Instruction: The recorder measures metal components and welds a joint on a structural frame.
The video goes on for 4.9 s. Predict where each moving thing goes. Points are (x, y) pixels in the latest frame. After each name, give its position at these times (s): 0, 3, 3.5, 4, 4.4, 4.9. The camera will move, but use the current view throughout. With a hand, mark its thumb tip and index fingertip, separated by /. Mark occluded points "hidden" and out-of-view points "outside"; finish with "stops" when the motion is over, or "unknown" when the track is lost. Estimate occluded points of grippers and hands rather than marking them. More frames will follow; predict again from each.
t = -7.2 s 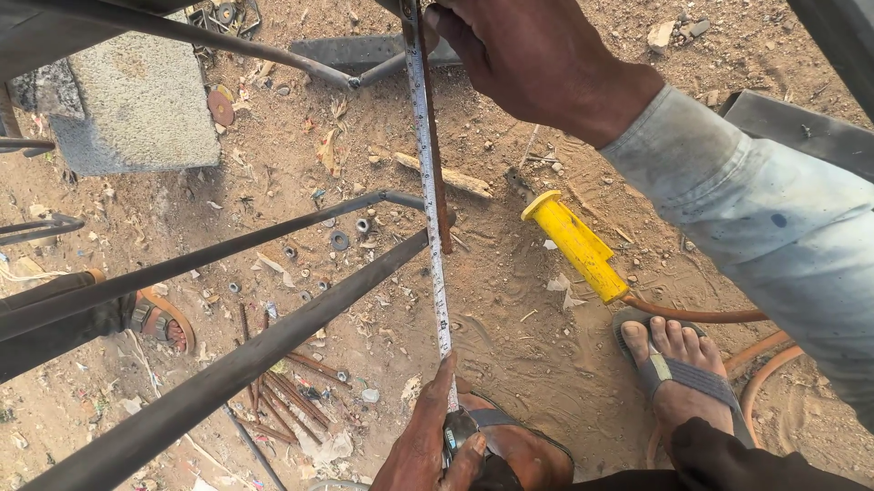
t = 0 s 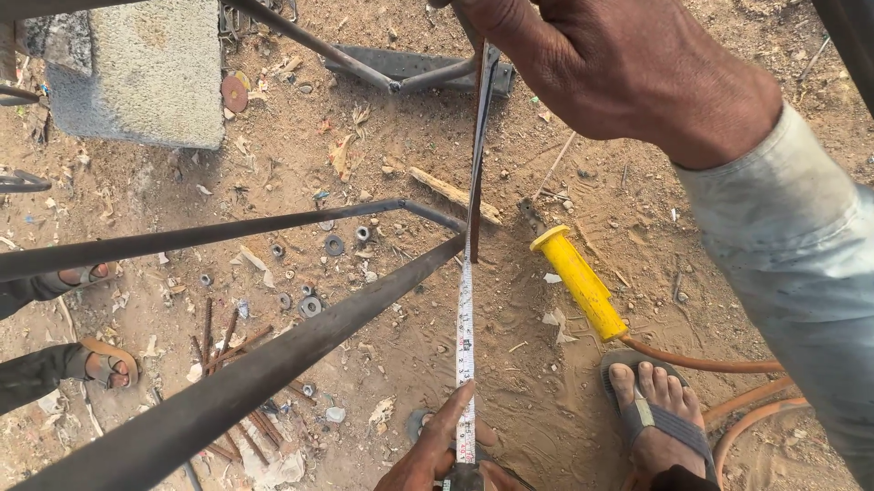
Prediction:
tape measure with white blade: (466, 293) (476, 278) (470, 277) (465, 276) stops
left hand: (478, 467)/(462, 387) (438, 455)/(443, 437) unknown
right hand: (515, 14)/(506, 37) (508, 29)/(497, 19) unknown

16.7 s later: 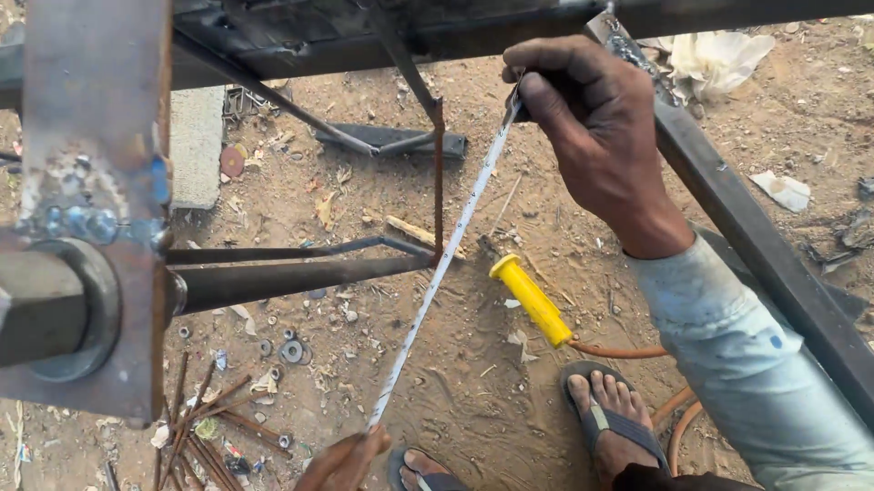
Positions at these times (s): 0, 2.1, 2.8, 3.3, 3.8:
tape measure with white blade: (437, 278) (432, 280) (431, 282) (434, 276) (517, 310)
right hand: (520, 77)/(509, 61) (446, 116)/(447, 108) unknown

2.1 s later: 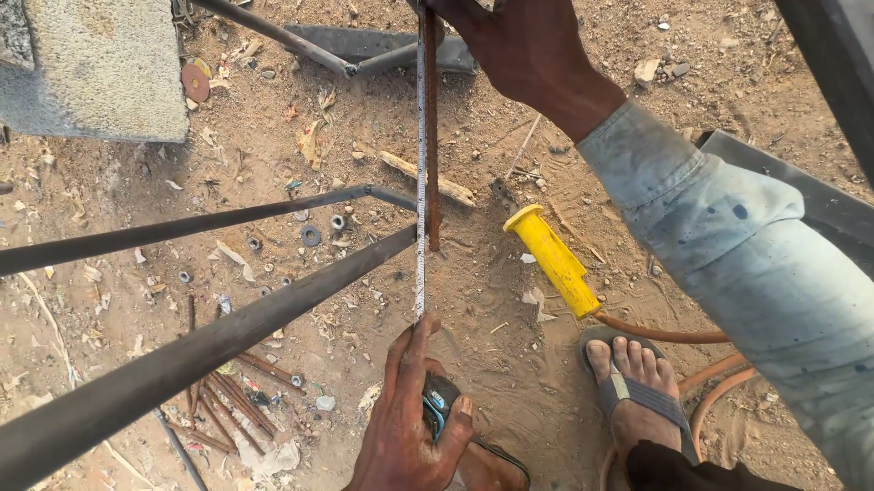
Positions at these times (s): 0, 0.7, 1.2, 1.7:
tape measure with white blade: (421, 239) (420, 237) (422, 234) (526, 273)
left hand: (462, 405)/(421, 316) (461, 405)/(419, 314) (460, 399)/(422, 313) (457, 436)/(432, 336)

